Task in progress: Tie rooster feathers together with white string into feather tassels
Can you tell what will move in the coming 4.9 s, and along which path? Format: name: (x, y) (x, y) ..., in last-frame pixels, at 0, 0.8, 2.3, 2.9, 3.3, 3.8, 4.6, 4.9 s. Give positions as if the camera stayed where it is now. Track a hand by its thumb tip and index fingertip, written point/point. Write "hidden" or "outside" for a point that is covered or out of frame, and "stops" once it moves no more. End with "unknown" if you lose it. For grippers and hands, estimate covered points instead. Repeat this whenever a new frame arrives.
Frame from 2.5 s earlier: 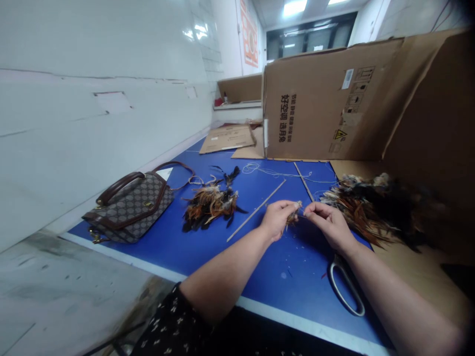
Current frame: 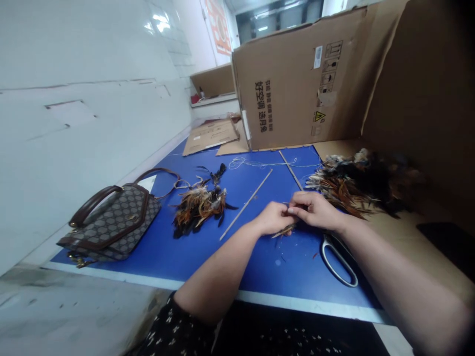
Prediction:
small feather tassel: (286, 226) (282, 219) (283, 210) (282, 211) (281, 208) (281, 205) (287, 208) (291, 213)
left hand: (304, 220)/(294, 223) (297, 210)/(292, 215) (291, 195)/(290, 196) (291, 195)/(291, 194) (287, 192)/(286, 191) (283, 190)/(280, 194) (285, 195)/(282, 196) (290, 197)/(287, 198)
right hand: (289, 210)/(292, 214) (291, 205)/(290, 207) (290, 196)/(292, 196) (291, 196)/(291, 199) (291, 197)/(289, 198) (293, 200)/(294, 203) (293, 201)/(298, 205) (294, 198)/(297, 201)

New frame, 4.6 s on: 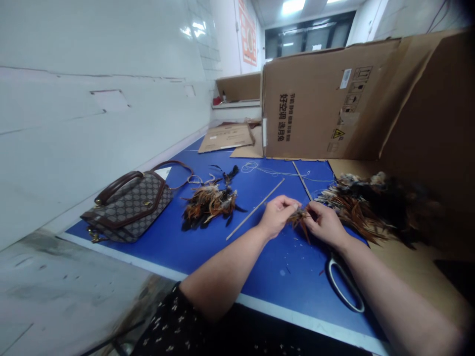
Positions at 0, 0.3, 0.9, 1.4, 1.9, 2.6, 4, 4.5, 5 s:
small feather tassel: (298, 220) (302, 225) (292, 231) (294, 235) (292, 234) (299, 228) (292, 224) (299, 219) (300, 216)
left hand: (300, 206)/(295, 207) (304, 209)/(299, 209) (300, 214)/(299, 213) (299, 220)/(298, 219) (299, 219)/(297, 216) (297, 214)/(294, 213) (297, 208)/(290, 207) (302, 211)/(298, 211) (300, 210)/(301, 212)
right hand: (305, 214)/(309, 218) (306, 211)/(308, 214) (305, 213)/(301, 214) (302, 217)/(297, 218) (304, 215)/(304, 217) (306, 212)/(304, 215) (301, 215)/(300, 217) (304, 207)/(303, 208) (305, 206)/(304, 206)

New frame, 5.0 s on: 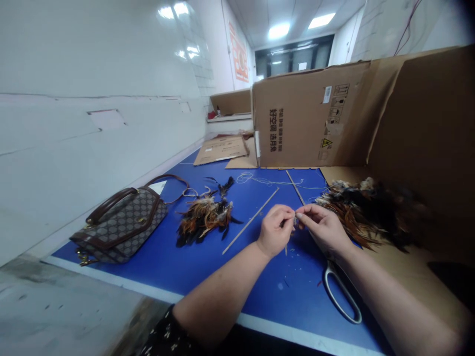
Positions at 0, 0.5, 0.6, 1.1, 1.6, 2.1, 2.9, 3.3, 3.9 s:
small feather tassel: (294, 225) (292, 229) (293, 230) (292, 228) (288, 229) (290, 230) (263, 217) (260, 217) (266, 212)
large metal scissors: (339, 285) (339, 285) (339, 285) (339, 285) (339, 285) (339, 285) (339, 285) (333, 270) hidden
white tying string: hidden hidden hidden hidden (296, 214) (296, 211) (283, 201) stops
left hand: (294, 219)/(295, 222) (297, 219)/(294, 220) (298, 218)/(294, 220) (296, 217)/(290, 217) (291, 210)/(287, 213) (294, 211)/(294, 214) (270, 197)/(268, 199) (262, 195)/(260, 199) (267, 195)/(266, 196)
right hand: (298, 215)/(297, 215) (299, 217)/(299, 219) (299, 216)/(299, 219) (299, 214)/(300, 215) (298, 214)/(301, 216) (300, 215)/(298, 217) (310, 229)/(325, 237) (338, 274)/(344, 268) unknown

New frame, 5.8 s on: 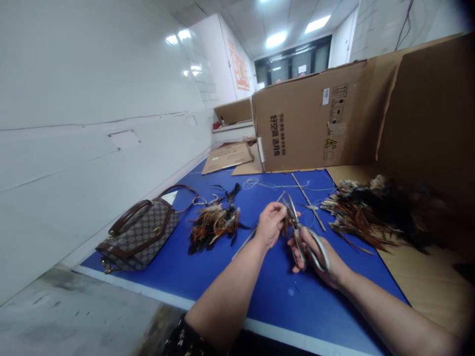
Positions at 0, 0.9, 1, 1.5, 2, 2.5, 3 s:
right hand: (302, 229)/(292, 244) (309, 226)/(292, 242) (311, 225)/(292, 243) (309, 226)/(292, 242) (314, 227)/(295, 246) stops

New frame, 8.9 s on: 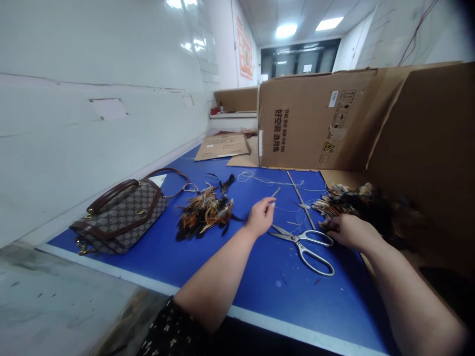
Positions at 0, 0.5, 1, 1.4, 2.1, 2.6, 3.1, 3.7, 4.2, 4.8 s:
thick bunch of brown feathers: (328, 224) (326, 206) (346, 204) (310, 213) (307, 222) (309, 218) (309, 220) (323, 217) (313, 219) (314, 220)
white tying string: (288, 209) (296, 208) (299, 209) (281, 208) hidden hidden hidden hidden hidden hidden
left hand: (274, 205)/(276, 200) (287, 213)/(290, 209) (289, 214)/(292, 212) (312, 218)/(309, 216) (300, 213)/(297, 219) (299, 213)/(298, 214) (296, 210)/(296, 209) (279, 198)/(276, 200) (299, 211)/(298, 214) (285, 201)/(285, 203)
right hand: (330, 231)/(332, 232) (332, 209)/(332, 211) (349, 199)/(348, 198) (316, 208)/(312, 206) (302, 219)/(299, 221) (305, 214)/(303, 217) (302, 214)/(302, 219) (315, 206)/(317, 211) (304, 213)/(305, 218) (305, 212)/(306, 217)

